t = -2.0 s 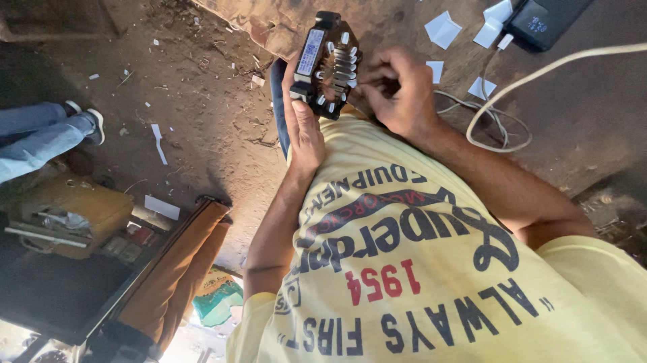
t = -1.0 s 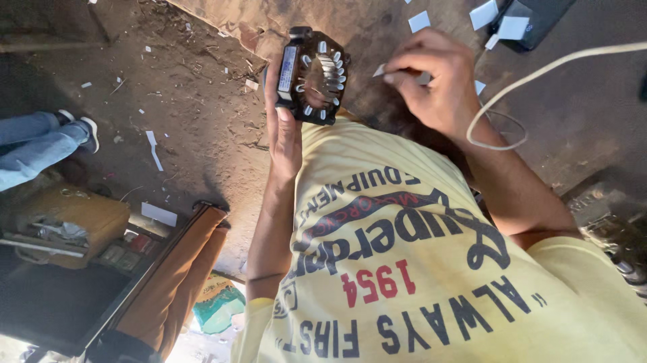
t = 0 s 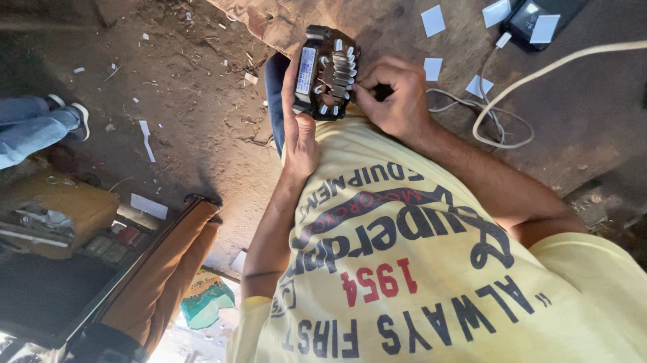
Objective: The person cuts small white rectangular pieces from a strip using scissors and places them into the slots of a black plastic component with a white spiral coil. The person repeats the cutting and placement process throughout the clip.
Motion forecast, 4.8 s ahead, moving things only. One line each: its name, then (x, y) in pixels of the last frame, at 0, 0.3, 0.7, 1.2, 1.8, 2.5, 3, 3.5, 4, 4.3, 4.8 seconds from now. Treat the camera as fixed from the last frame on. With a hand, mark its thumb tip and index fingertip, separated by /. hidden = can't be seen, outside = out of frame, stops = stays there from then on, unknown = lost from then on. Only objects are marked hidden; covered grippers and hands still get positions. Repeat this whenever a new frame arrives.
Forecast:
black ring-shaped motor stator: (326, 74) (322, 74) (321, 76) (315, 76) (319, 52) (306, 61) (320, 63) (323, 65) (331, 68) (342, 72) (334, 69)
small white paper piece: (433, 69) (433, 69) (433, 69) (420, 59) (406, 49) (355, 73) (350, 80) (350, 77) hidden hidden hidden
small white paper piece: hidden hidden hidden hidden (482, 51) (482, 51) (482, 51) (482, 51) (482, 51) (482, 51) (478, 37)
left hand: (303, 123)/(292, 62) (300, 123)/(290, 65) (300, 126)/(291, 69) (300, 108)/(289, 61) (294, 73)/(285, 27) (286, 93)/(262, 49) (308, 103)/(280, 57) (316, 110)/(289, 65) (324, 119)/(301, 76) (336, 126)/(321, 84) (328, 123)/(300, 73)
right hand: (359, 88)/(363, 87) (365, 99)/(363, 89) (356, 94)/(361, 74) (408, 44)/(407, 33) (412, 48)/(412, 37) (361, 86)/(361, 71) (360, 82)/(362, 78) (358, 86)/(363, 73) (362, 81)/(375, 54) (369, 76)/(376, 42) (459, 61)/(465, 52)

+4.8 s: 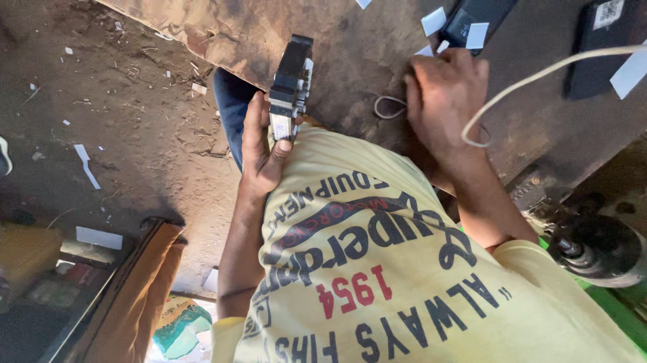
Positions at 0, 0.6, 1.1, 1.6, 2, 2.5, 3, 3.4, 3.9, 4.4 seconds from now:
black ring-shaped motor stator: (291, 87) (275, 94) (271, 96) (274, 95) (271, 96) (277, 97) (297, 94) (315, 116) (314, 116) (309, 111)
small white paper piece: (425, 51) (354, 64) (315, 107) (308, 103) (307, 102) hidden hidden hidden hidden hidden
left hand: (290, 140)/(256, 92) (255, 123)/(241, 68) (254, 122)/(238, 69) (259, 122)/(242, 70) (258, 123)/(240, 75) (267, 128)/(248, 77) (284, 134)/(281, 83) (316, 153)/(279, 72) (320, 155)/(274, 70) (318, 149)/(275, 70)
right hand: (409, 74)/(414, 66) (364, 71)/(365, 63) (320, 114)/(321, 103) (319, 101)/(325, 101) (318, 110)/(321, 100) (318, 100)/(326, 79) (326, 93)/(327, 55) (333, 110)/(340, 82) (321, 119)/(343, 95) (318, 116)/(336, 88)

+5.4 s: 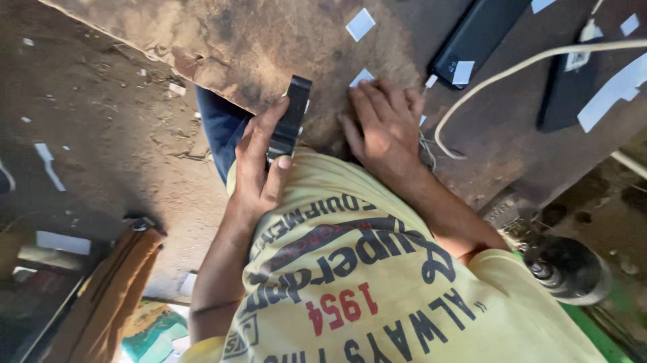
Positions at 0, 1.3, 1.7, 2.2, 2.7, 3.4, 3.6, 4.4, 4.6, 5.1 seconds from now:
black ring-shaped motor stator: (289, 119) (257, 123) (264, 124) (263, 127) (270, 125) (298, 146) (309, 148) (304, 145) (287, 135) (254, 120)
small white paper piece: (362, 79) (291, 131) hidden hidden hidden hidden hidden hidden hidden hidden
small white paper piece: (463, 73) (463, 73) (463, 73) (463, 73) (463, 73) (463, 73) (463, 73) (463, 73) (463, 73) (438, 65)
left hand: (288, 157)/(280, 102) (223, 168)/(215, 115) (239, 170)/(231, 116) (249, 175)/(239, 121) (261, 177)/(252, 121) (271, 208)/(259, 126) (290, 212)/(264, 124) (286, 199)/(276, 120) (290, 185)/(272, 121) (246, 117)/(225, 82)
right hand: (345, 118)/(355, 91) (303, 143)/(305, 139) (299, 134)/(306, 137) (301, 130)/(311, 111) (298, 129)/(305, 108) (319, 138)/(317, 104) (326, 144)/(335, 111) (319, 151)/(319, 105) (354, 111)/(373, 69) (441, 91)/(442, 80)

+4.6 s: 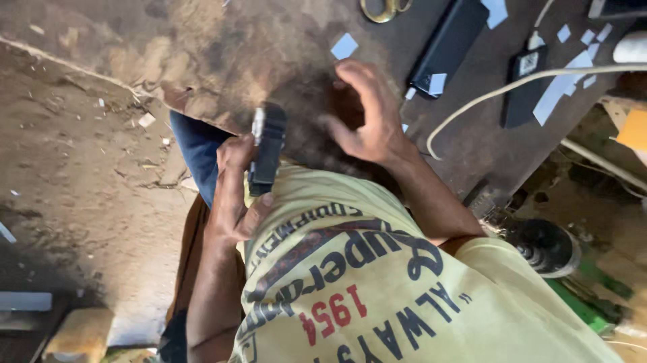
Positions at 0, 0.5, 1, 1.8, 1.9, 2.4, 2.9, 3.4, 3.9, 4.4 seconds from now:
black ring-shaped motor stator: (266, 148) (230, 136) (227, 135) (240, 133) (238, 131) (238, 130) (278, 138) (277, 134) (275, 126) (268, 128)
small white paper piece: (437, 84) (406, 69) (284, 128) (267, 129) (265, 133) hidden hidden hidden hidden hidden
left hand: (274, 198)/(249, 135) (222, 134)/(195, 99) (201, 144)/(172, 92) (213, 129)/(192, 91) (215, 131)/(190, 88) (225, 133)/(195, 91) (303, 182)/(210, 120) (294, 183)/(200, 110) (296, 172)/(202, 104) (292, 160)/(217, 103)
right hand: (328, 118)/(344, 76) (407, 92)/(407, 82) (290, 144)/(289, 127) (275, 129)/(281, 127) (273, 136)/(274, 131) (272, 125)/(281, 106) (277, 127)/(284, 106) (285, 121)/(303, 77) (278, 114)/(286, 83) (352, 68)/(352, 60)

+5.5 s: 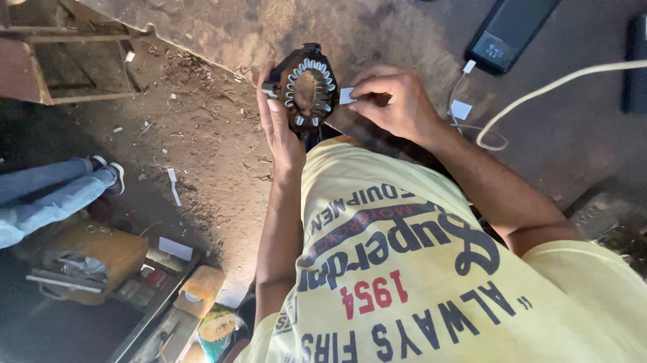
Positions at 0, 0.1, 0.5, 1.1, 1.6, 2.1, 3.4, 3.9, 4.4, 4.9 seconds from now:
black ring-shaped motor stator: (304, 89) (307, 88) (320, 84) (318, 83) (324, 85) (333, 86) (319, 86) stops
small white paper piece: (460, 109) (460, 109) (460, 109) (460, 109) (460, 109) (460, 109) (355, 103) (351, 103) (344, 102) hidden
left hand: (268, 98)/(271, 63) (272, 100)/(271, 66) (297, 97)/(293, 63) (306, 89)/(298, 57) (310, 91)/(297, 61) (324, 98)/(311, 66) (299, 94)/(298, 61) (306, 98)/(300, 64) (300, 106)/(290, 73) (307, 116)/(297, 76)
right hand: (355, 105)/(355, 93) (353, 105)/(354, 95) (359, 91)/(360, 91) (356, 85)/(361, 87) (360, 97)/(368, 84) (355, 96)/(360, 74) (362, 113)/(361, 100) (358, 105)/(360, 104) (350, 102)/(352, 102) (352, 103)/(356, 81)

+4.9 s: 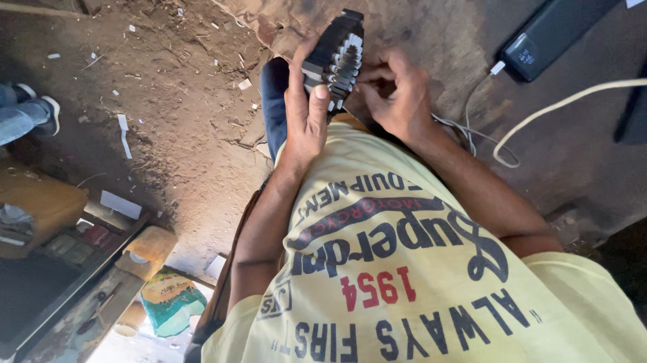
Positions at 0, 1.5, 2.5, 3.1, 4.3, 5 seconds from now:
black ring-shaped motor stator: (335, 61) (339, 60) (318, 47) (307, 0) outside outside
left hand: (321, 91)/(311, 41) (316, 76)/(301, 25) (320, 24)/outside (285, 8)/outside (357, 76)/(318, 13) (349, 61)/outside
right hand: (365, 81)/(374, 57) outside (414, 25)/outside (399, 54)/(405, 17) (439, 53)/(430, 51) (444, 35)/(416, 47)

